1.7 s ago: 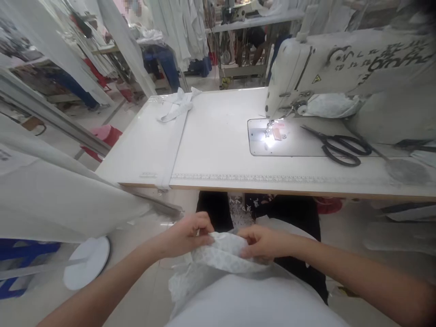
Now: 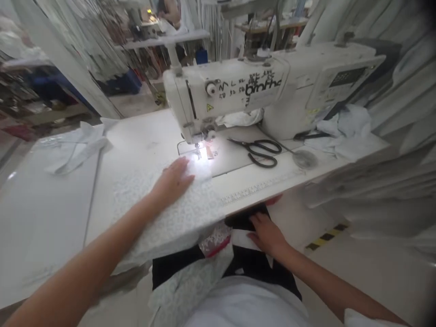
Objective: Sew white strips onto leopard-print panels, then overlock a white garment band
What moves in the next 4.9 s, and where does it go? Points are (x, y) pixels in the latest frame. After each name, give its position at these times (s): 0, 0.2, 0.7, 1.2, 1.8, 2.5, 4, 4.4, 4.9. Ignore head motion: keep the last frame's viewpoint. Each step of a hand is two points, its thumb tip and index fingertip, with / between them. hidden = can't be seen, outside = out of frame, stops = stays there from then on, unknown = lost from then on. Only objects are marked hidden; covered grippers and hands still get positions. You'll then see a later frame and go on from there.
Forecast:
leopard-print fabric panel: (163, 213) (163, 226) (163, 226) (163, 226) (163, 226) (163, 226) (150, 203) (164, 213) (165, 212)
white fabric strip: (247, 240) (241, 241) (210, 235) (215, 220) (208, 216) (209, 212) (214, 210) (208, 202) (207, 201)
left hand: (194, 178)/(193, 165) (212, 233)/(216, 229) (197, 205)/(204, 199) (193, 166)/(197, 168) (195, 169)/(194, 174) (194, 165)/(193, 169) (203, 187)/(205, 176) (198, 172)/(199, 161) (173, 192)/(169, 177)
right hand: (249, 234)/(245, 229) (248, 240)/(253, 242) (230, 276)/(231, 270) (227, 247)/(233, 255) unknown

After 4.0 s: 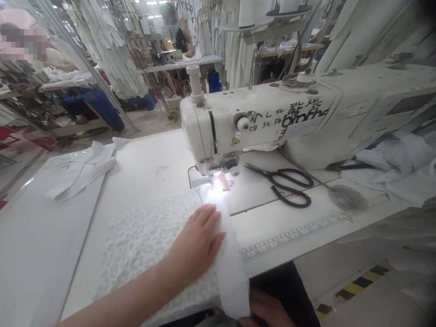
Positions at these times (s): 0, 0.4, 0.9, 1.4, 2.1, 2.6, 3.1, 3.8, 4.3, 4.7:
leopard-print fabric panel: (153, 245) (170, 263) (170, 259) (168, 256) (156, 248) (157, 224) (160, 203) (165, 221) stops
white fabric strip: (230, 254) (224, 244) (225, 245) (225, 247) (226, 254) (218, 237) (219, 238) (226, 240) (229, 245) (229, 243)
left hand: (220, 229)/(221, 211) (214, 206)/(215, 190) (182, 233)/(178, 210) (176, 221)/(175, 201) (226, 281)/(232, 254) (216, 227)/(216, 208) (210, 205)/(212, 190) (236, 323)/(248, 313) outside/(262, 324) outside
right hand: (243, 320)/(237, 323) (242, 309)/(234, 312) (254, 319)/outside (253, 318)/outside outside (233, 245)/(231, 256) (239, 243)/(223, 240) (261, 322)/outside outside outside

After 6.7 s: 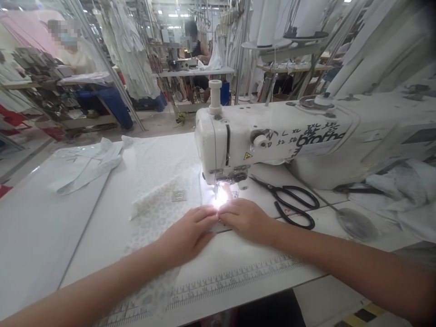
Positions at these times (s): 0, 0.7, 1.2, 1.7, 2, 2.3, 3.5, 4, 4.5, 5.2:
leopard-print fabric panel: (162, 182) (165, 183) (169, 175) (167, 175) (166, 172) (165, 176) (30, 238) (95, 223) (115, 199) (125, 196)
white fabric strip: (210, 191) (211, 195) (209, 184) (204, 179) (203, 178) (203, 177) outside (36, 273) (71, 235) (102, 229)
left hand: (214, 234)/(227, 222) (210, 236)/(222, 221) (209, 208)/(218, 199) (209, 207)/(218, 199) (207, 202)/(212, 196) (207, 200)/(211, 201) (170, 208)/(171, 192) (198, 194)/(199, 180) (209, 187)/(208, 184) (210, 205)/(218, 199)
right hand: (223, 218)/(221, 222) (231, 225)/(221, 223) (227, 216)/(221, 202) (241, 189)/(239, 179) (243, 188)/(241, 178) (243, 189)/(241, 182) (179, 264)/(172, 228) (218, 258)/(209, 230) (227, 227)/(220, 211) (227, 225)/(220, 202)

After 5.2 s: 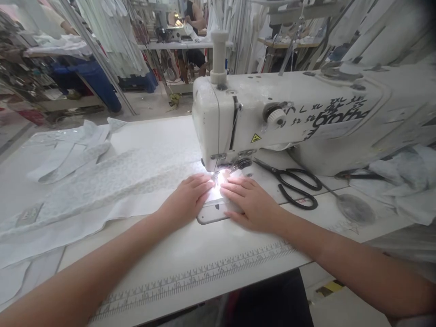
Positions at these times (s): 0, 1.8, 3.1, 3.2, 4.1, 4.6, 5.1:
leopard-print fabric panel: (112, 186) hidden (78, 265) (92, 250) (90, 247) (92, 247) (69, 266)
white fabric strip: (89, 223) hidden outside outside outside outside outside
black scissors: (287, 182) (288, 199) (233, 242) (241, 235) (251, 260) (270, 241) (300, 180)
right hand: (226, 214)/(219, 191) (280, 209)/(292, 205) (226, 276)/(232, 266) (224, 274)/(231, 261) (258, 312)/(279, 286) (268, 266)/(291, 262) (212, 300)/(211, 282)

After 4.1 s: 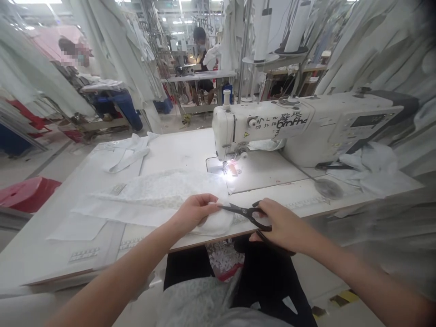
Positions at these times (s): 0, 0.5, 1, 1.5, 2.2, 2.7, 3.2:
leopard-print fabric panel: (163, 186) (165, 186) (161, 187) (168, 190) (153, 297) outside outside
white fabric strip: (136, 213) (137, 212) (137, 211) (152, 216) (211, 278) (205, 275) (207, 298)
black scissors: (249, 213) (263, 207) (287, 168) stops
left hand: (221, 205)/(218, 206) (213, 212)/(217, 205) (208, 213)/(211, 194) (224, 213)/(234, 206) (208, 260)/(219, 245) (205, 257)/(207, 249) (211, 275)/(209, 264)
right hand: (252, 234)/(265, 221) (260, 215)/(275, 213) (224, 206)/(224, 203) (238, 211)/(238, 207) (230, 265)/(232, 256) (218, 264)/(218, 247) (219, 271)/(217, 264)

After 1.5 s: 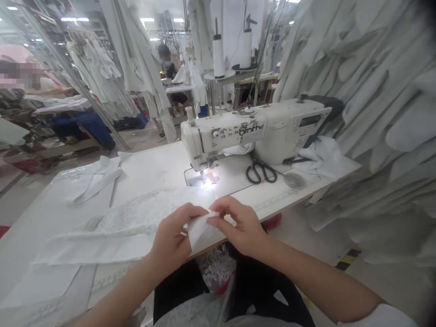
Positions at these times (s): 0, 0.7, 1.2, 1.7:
leopard-print fabric panel: (136, 216) outside outside outside
white fabric strip: (119, 248) (194, 297) (189, 295) (191, 319)
left hand: (200, 226)/(208, 217) (190, 279)/(199, 260) (188, 276)/(188, 268) (194, 294)/(191, 283)
right hand: (211, 222)/(211, 218) (211, 277)/(212, 268) (199, 280)/(199, 262) (200, 287)/(197, 281)

